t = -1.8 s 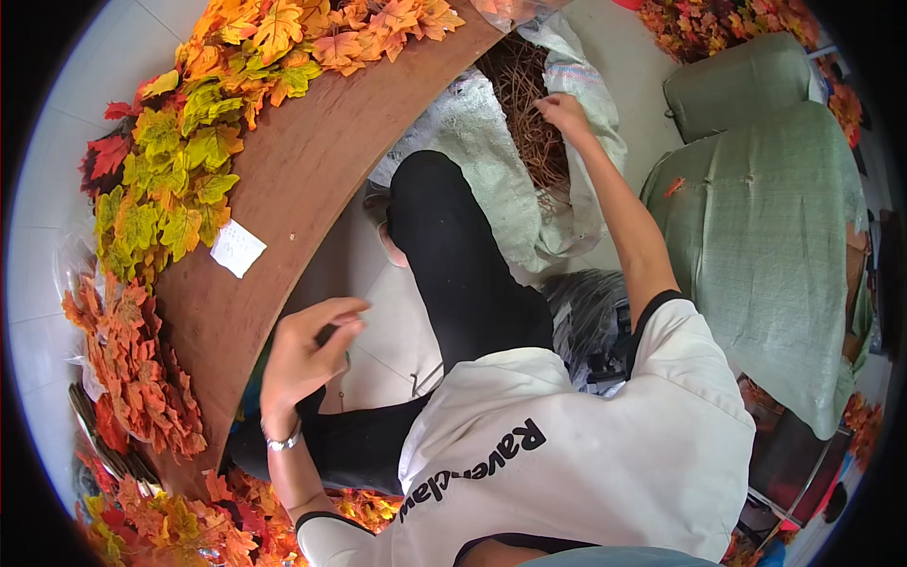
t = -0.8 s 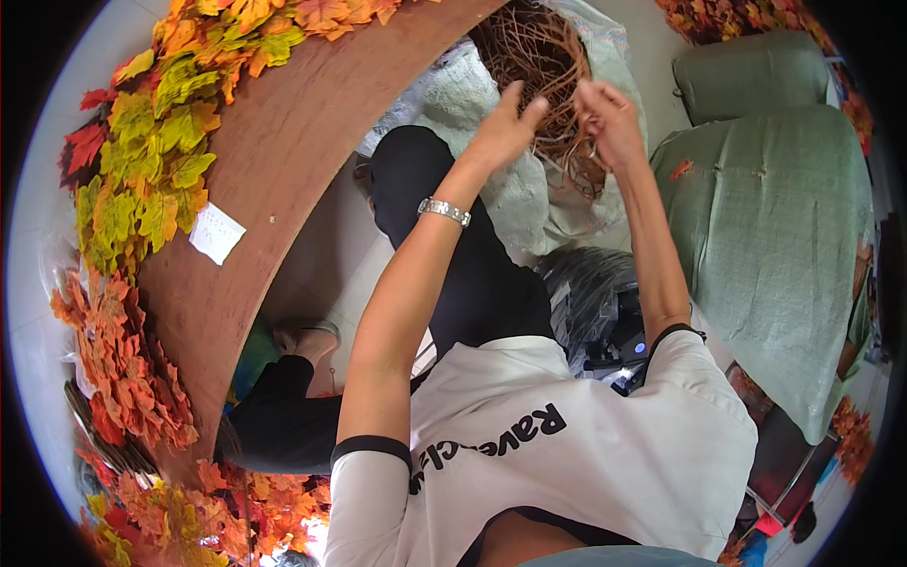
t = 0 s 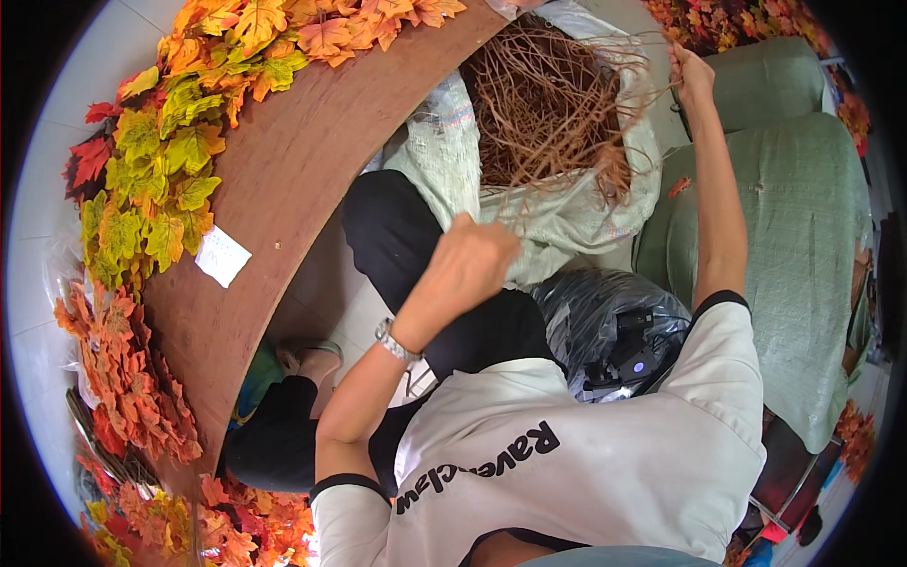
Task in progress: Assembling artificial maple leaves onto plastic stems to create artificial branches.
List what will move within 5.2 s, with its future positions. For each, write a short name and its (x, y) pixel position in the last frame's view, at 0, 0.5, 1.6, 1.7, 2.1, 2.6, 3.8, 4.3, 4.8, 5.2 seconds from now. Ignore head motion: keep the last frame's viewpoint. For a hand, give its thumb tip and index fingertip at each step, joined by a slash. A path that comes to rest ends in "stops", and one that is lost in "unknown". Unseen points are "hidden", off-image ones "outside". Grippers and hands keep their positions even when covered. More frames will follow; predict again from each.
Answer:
white woven sack: (539, 163) (529, 168) (513, 154) (513, 156) (519, 154) (519, 166) (518, 154) stops
bunch of brown plastic stems: (539, 163) (536, 169) (503, 205) (504, 199) (517, 187) (529, 156) (535, 136) (540, 132) (530, 143) (527, 145)
left hand: (505, 247)/(497, 248) (507, 226)/(505, 209) (496, 172)/(487, 197) (495, 169)/(485, 191) (517, 147)/(512, 167) (552, 124)/(518, 112) (543, 78)/(546, 80) (536, 78)/(535, 87) (525, 99)/(524, 101) (535, 102)/(533, 101)
right hand: (679, 41)/(674, 44) (636, 32)/(619, 35) (554, 111)/(554, 118) (561, 96)/(561, 98) (547, 104)/(550, 102) (584, 109)/(584, 110) (555, 95)/(549, 86) (597, 75)/(595, 74) (564, 96)/(564, 85) (561, 127)/(557, 119)

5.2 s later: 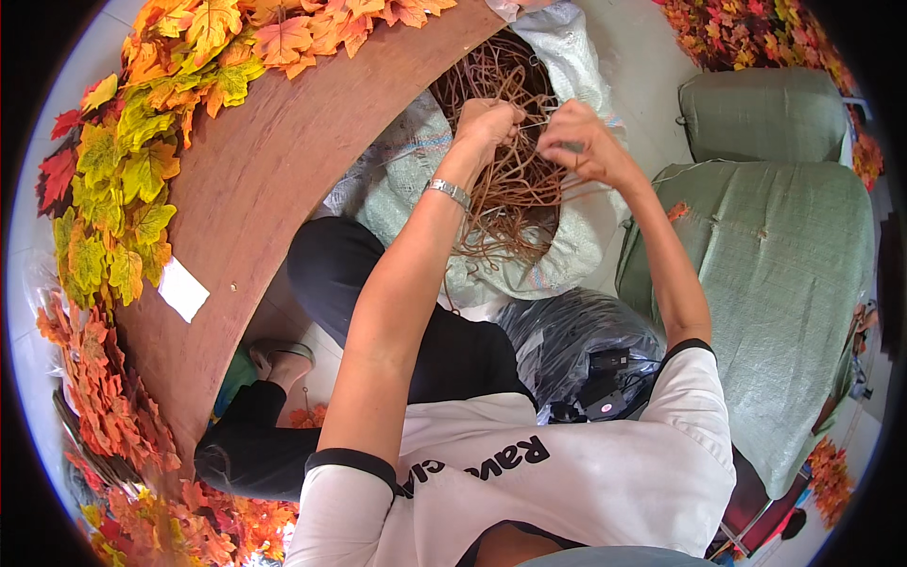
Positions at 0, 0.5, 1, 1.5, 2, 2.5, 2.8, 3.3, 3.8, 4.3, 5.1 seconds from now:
white woven sack: (503, 177) (505, 177) (499, 178) (516, 183) (527, 204) (524, 201) (530, 216) stops
bunch of brown plastic stems: (513, 170) (508, 156) (501, 165) (481, 154) (483, 163) (486, 150) (485, 164) (235, 390) (149, 474) (235, 508) (277, 427)
left hand: (528, 118)/(526, 117) (512, 107)/(505, 115) (496, 115)/(495, 124) (454, 109)/(460, 116) (442, 89)/(457, 93) outside outside/(517, 10) (50, 370)/(71, 398) (84, 483)/(97, 483) (134, 503)/(144, 505) (180, 542)/(172, 515)
right hand: (553, 155)/(551, 145) (631, 117)/(630, 112) (555, 124)/(557, 110) (644, 136)/(645, 131) (589, 203)/(594, 194) (531, 303)/(539, 291) (514, 264)/(514, 242) (379, 350)/(304, 229) (165, 418)/(161, 395) (672, 155)/(684, 157) (569, 137)/(574, 134)

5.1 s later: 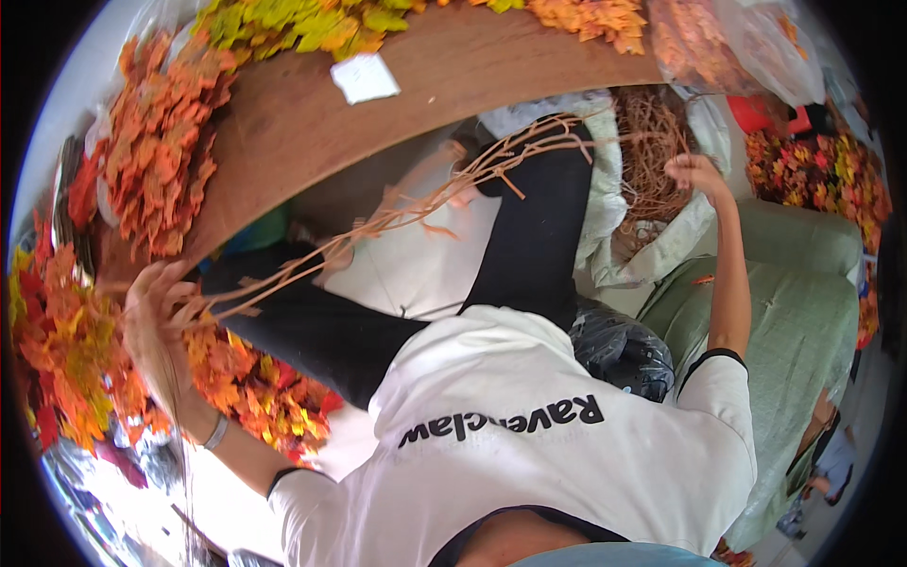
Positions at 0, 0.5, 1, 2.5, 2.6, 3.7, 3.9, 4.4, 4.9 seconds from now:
bunch of brown plastic stems: (418, 210) (364, 314) (427, 278) (420, 241) (423, 227) (244, 282) (263, 185) (351, 132) (345, 215)
left hand: (132, 291)/(149, 260) (177, 247)/(226, 215) (387, 273)/(406, 259) (356, 281)/(363, 295) (354, 278)/(361, 292) (178, 232)/(199, 218) (223, 151)/(252, 144) (318, 147)/(373, 142) (267, 220)/(293, 236)
right hand: (677, 168)/(680, 168) (456, 287)/(414, 238) (406, 303)/(396, 300) (523, 232)/(497, 237) (515, 206)/(501, 219) (646, 142)/(643, 141) (652, 125)/(656, 128) (417, 82)/(397, 65) (475, 96)/(509, 138)

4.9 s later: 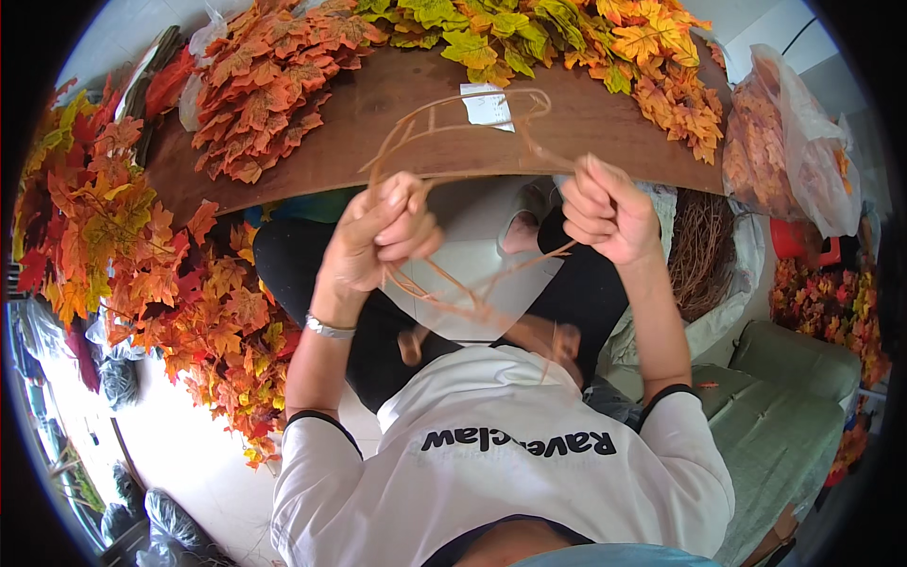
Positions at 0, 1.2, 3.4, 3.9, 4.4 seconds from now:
brown plastic stem with loop end: hidden hidden (600, 219) (473, 230) (443, 201)
brown plastic stem with loop end: hidden hidden (800, 237) (834, 314) hidden
left hand: (396, 185)/(411, 211) (468, 180)/(509, 162) (352, 102)/(371, 149) (282, 173)/(284, 211) (287, 173)/(292, 199)
right hand: (599, 159)/(612, 201) (481, 223)/(480, 229) (799, 220)/(776, 246) (856, 293)/(837, 307) (842, 250)/(835, 248)

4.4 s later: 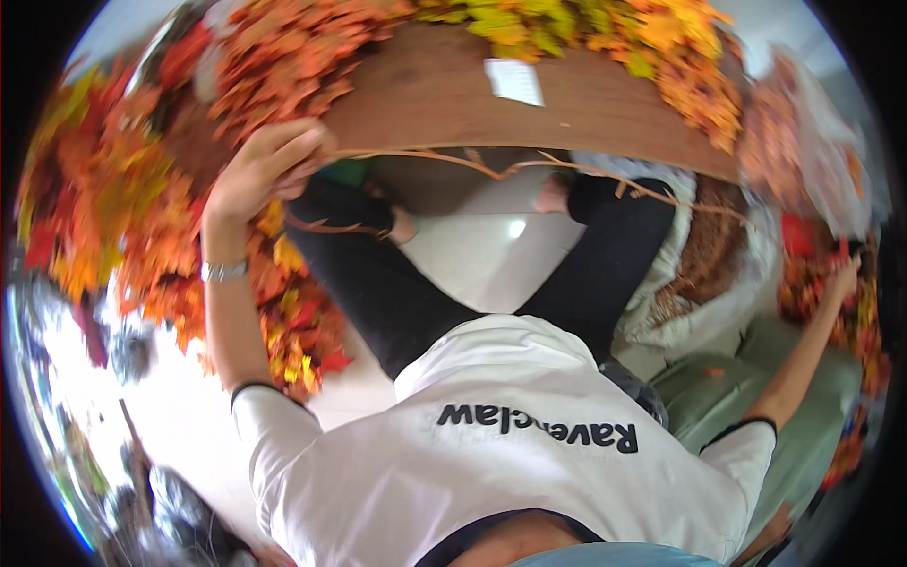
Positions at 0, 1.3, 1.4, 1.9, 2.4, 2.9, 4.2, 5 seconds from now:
brown plastic stem with loop end: (475, 164) (543, 235) (580, 200) (634, 225) (623, 253) (575, 227) (477, 170) (512, 209)
left hand: (325, 131)/(329, 157) (136, 265)/(137, 248) (130, 281)/(130, 267) (419, 313)/(431, 312) (573, 279)/(587, 242) (564, 248)/(564, 230) (330, 166)/(366, 168) (456, 272)/(460, 267)
right hand: (864, 263)/(857, 260) (794, 192)/(781, 161) (798, 188)/(779, 159) (785, 189)/(738, 149) (695, 157)/(635, 155) (602, 262)/(604, 204) (513, 298)/(512, 292) (505, 199)/(493, 180)

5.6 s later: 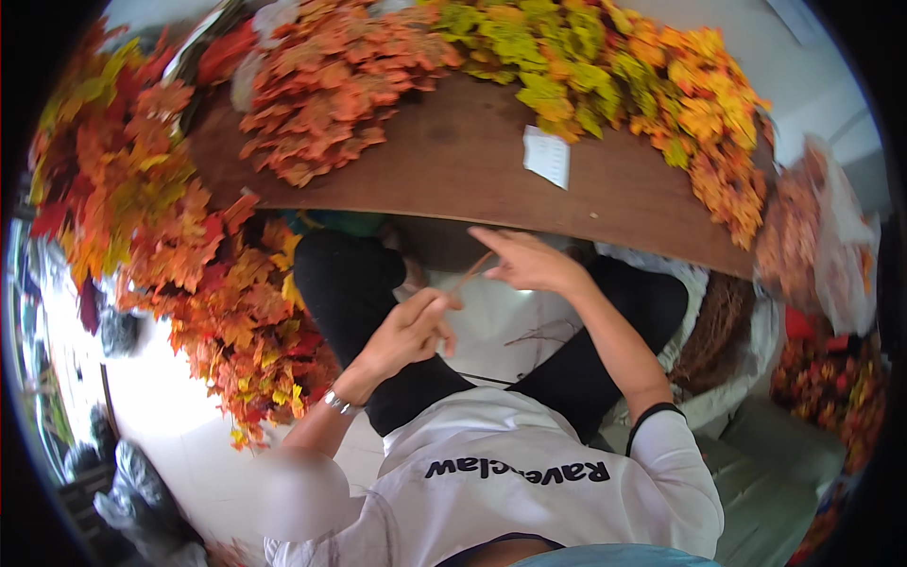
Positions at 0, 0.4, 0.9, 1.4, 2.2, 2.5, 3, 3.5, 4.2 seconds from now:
brown plastic stem with loop end: (479, 272) (509, 286) (499, 256) (502, 244) (496, 248) (502, 257) (496, 289) (491, 299) (492, 297)
orange two-leaf maple sprig: hidden hidden (427, 39) (418, 41) (469, 27) (452, 88) (440, 140) (436, 82) (464, 99)
left hand: (443, 303)/(458, 314) (504, 281)/(510, 286) (495, 251)/(506, 251) (495, 250)/(501, 255) (486, 252)/(491, 255) (495, 262)/(497, 264) (490, 303)/(495, 305) (486, 311)/(491, 314) (488, 304)/(492, 305)
right hand: (487, 269)/(473, 243) (457, 83)/(452, 87) (445, 40)/(440, 35) (434, 43)/(425, 34) (476, 37)/(470, 32) (474, 90)/(457, 79) (464, 152)/(463, 140) (463, 72)/(464, 74) (500, 82)/(504, 91)

